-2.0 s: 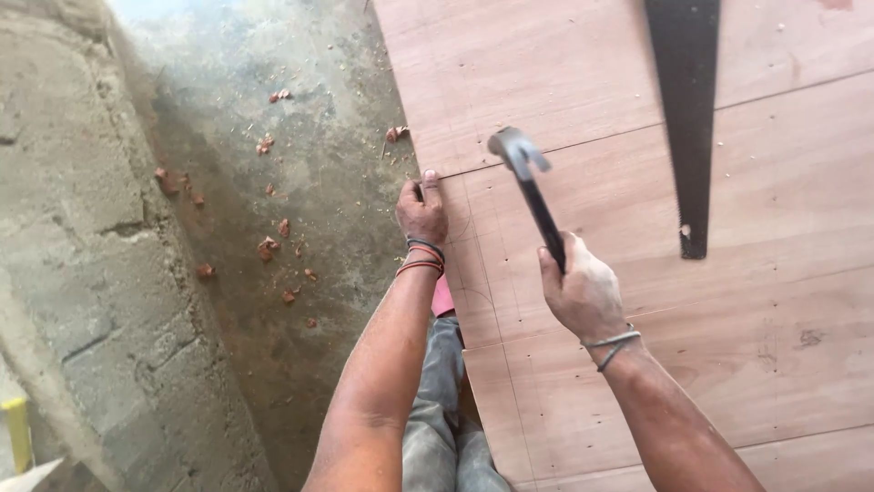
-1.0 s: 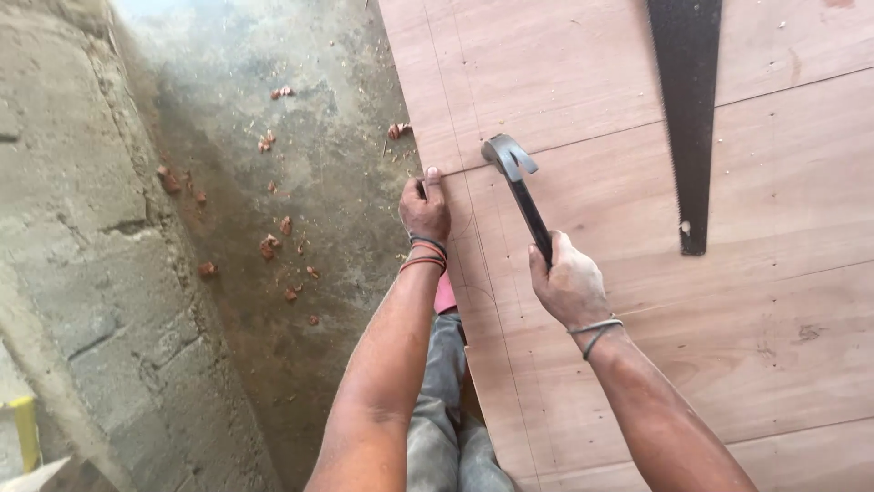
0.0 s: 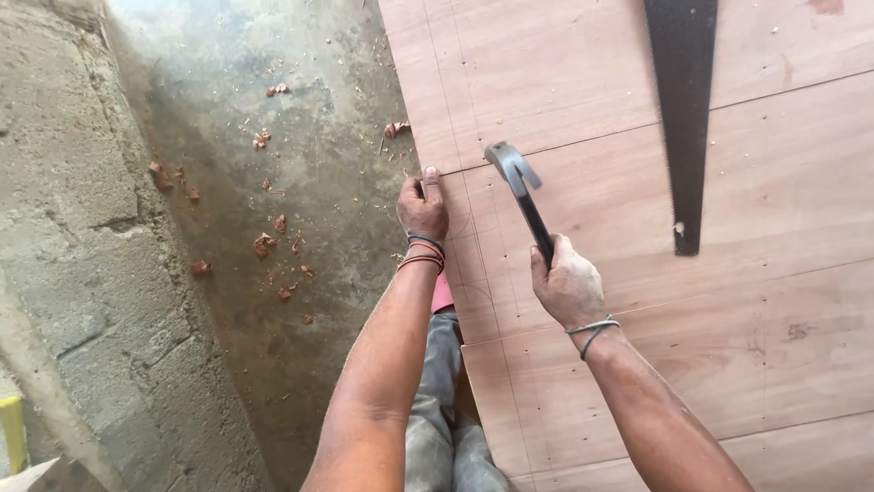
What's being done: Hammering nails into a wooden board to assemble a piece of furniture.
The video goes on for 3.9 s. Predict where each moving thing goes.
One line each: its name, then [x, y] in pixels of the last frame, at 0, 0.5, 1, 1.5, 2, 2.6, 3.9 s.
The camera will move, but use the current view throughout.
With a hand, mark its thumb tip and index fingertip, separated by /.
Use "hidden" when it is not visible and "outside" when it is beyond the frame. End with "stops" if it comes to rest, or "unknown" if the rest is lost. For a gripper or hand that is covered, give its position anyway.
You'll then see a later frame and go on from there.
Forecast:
claw hammer with black handle: [529, 209] [526, 219] [589, 449] outside outside outside hidden
left hand: [431, 167]/[431, 186] [432, 166]/[431, 187] [392, 278]/[389, 291] [327, 459]/[326, 454] outside [231, 411]/[243, 403] outside
right hand: [533, 246]/[547, 242] [531, 252]/[544, 246] [584, 485]/[593, 473] outside outside outside outside

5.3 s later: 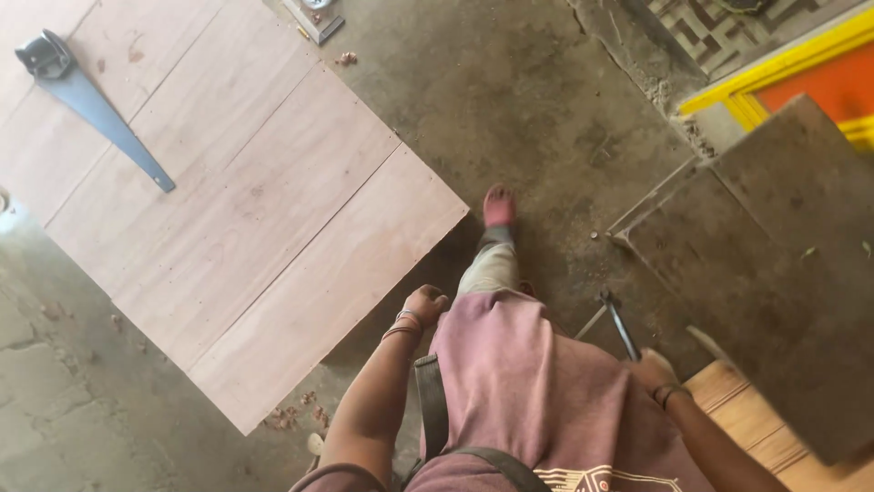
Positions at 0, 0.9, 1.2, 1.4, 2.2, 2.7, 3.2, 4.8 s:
claw hammer with black handle: [621, 329] [622, 91] [634, 85] [639, 77] [670, 76] [643, 85] [554, 89] outside
left hand: [446, 298]/[440, 293] [472, 197]/[433, 190] [477, 201]/[441, 194] [480, 199]/[440, 194] [447, 179]/[414, 183] [431, 196]/[410, 204] [503, 244]/[505, 256] [319, 2]/[317, 10]
right hand: [621, 361]/[635, 362] [642, 105]/[650, 102] [659, 93]/[666, 90] [664, 84]/[672, 83] [684, 90]/[691, 89] [661, 88]/[676, 88] [579, 98]/[587, 95] outside

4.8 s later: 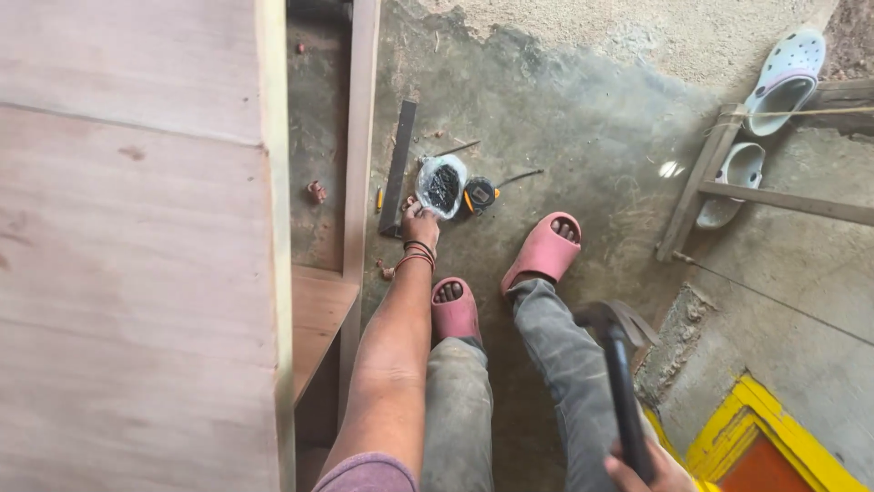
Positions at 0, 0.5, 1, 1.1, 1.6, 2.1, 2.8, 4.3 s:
claw hammer with black handle: [621, 387] [658, 351] [701, 309] [694, 305] [766, 389] outside outside outside
left hand: [431, 203]/[423, 195] [463, 142]/[460, 138] [521, 170]/[507, 148] [510, 226]/[490, 202] outside outside outside outside

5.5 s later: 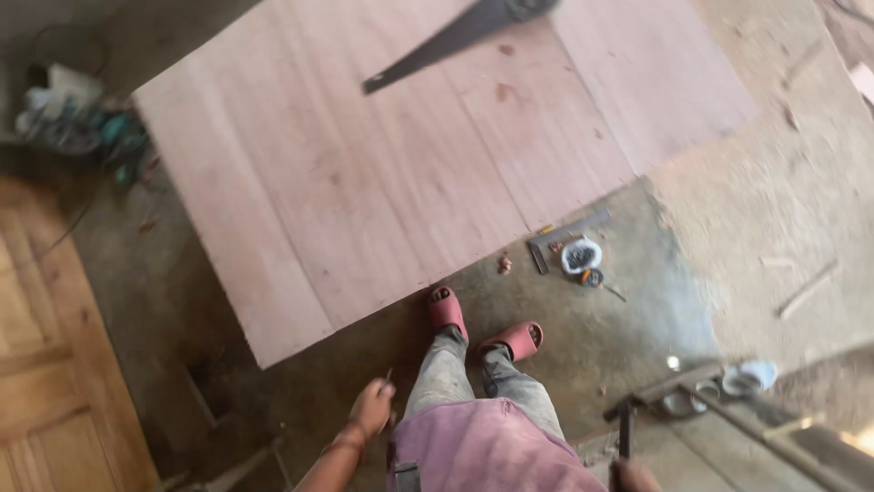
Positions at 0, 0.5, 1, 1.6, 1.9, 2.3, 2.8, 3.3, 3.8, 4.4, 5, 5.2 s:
claw hammer with black handle: [625, 437] hidden hidden [307, 414] [302, 415] [296, 414] [264, 401] [251, 404] [255, 403] [253, 404] [250, 401] [245, 410]
small bunch of nails: [386, 379] hidden hidden [221, 384] [240, 363] [246, 362] [247, 364] [245, 362] [240, 363] [247, 362] stops

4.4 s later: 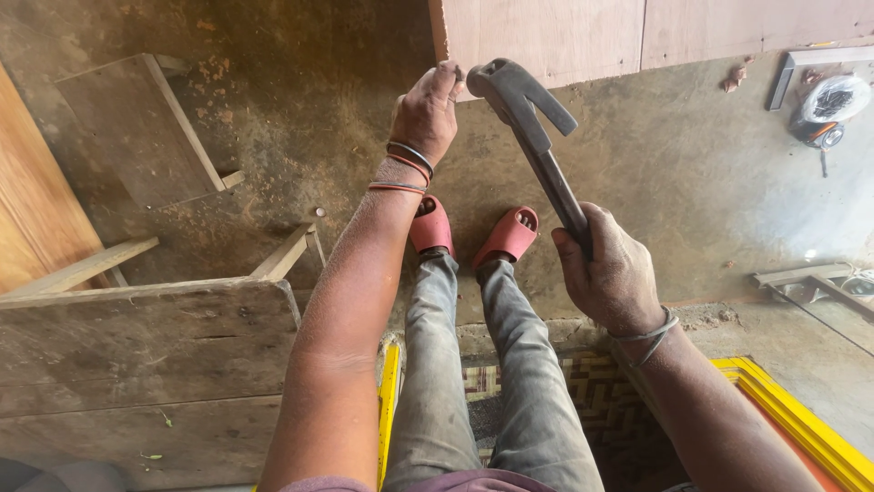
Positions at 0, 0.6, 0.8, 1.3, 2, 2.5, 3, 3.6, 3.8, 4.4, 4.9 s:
claw hammer with black handle: [548, 168] [539, 158] [571, 174] [547, 153] [543, 143] [606, 209] [593, 137] outside outside outside outside
small bunch of nails: [457, 74] [464, 78] [466, 80] [466, 87] [465, 84] [404, 41] outside outside outside hidden hidden
left hand: [454, 81]/[458, 71] [453, 91]/[465, 78] [454, 90]/[466, 75] [454, 92]/[463, 77] [456, 88]/[461, 75] [401, 36]/[403, 29] outside outside outside outside outside
right hand: [558, 234]/[576, 211] [554, 224]/[571, 203] [572, 246]/[592, 226] [556, 221]/[574, 207] [554, 212]/[571, 199] [593, 259]/[600, 235] [583, 179]/[589, 169] [573, 13]/outside [564, 0]/outside outside outside

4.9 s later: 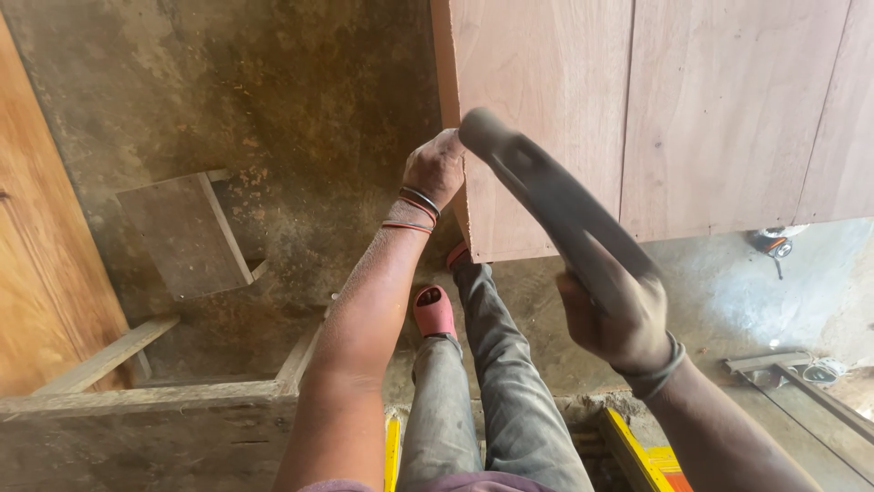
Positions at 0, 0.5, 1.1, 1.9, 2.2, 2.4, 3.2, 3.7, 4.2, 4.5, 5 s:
claw hammer with black handle: [574, 239] [544, 189] [569, 188] [603, 138] [594, 93] [584, 73] outside outside outside outside outside
small bunch of nails: hidden [466, 136] [459, 124] outside outside outside outside outside outside outside hidden
left hand: [459, 145]/[471, 131] [459, 144]/[468, 135] [457, 137]/[464, 130] outside outside outside outside outside outside outside outside
right hand: [560, 271]/[574, 247] [552, 245]/[569, 236] [570, 250]/[584, 245] [595, 177]/[602, 174] [581, 129]/[590, 130] [573, 109]/[585, 109] [547, 46]/[569, 40] [556, 12]/outside outside outside outside

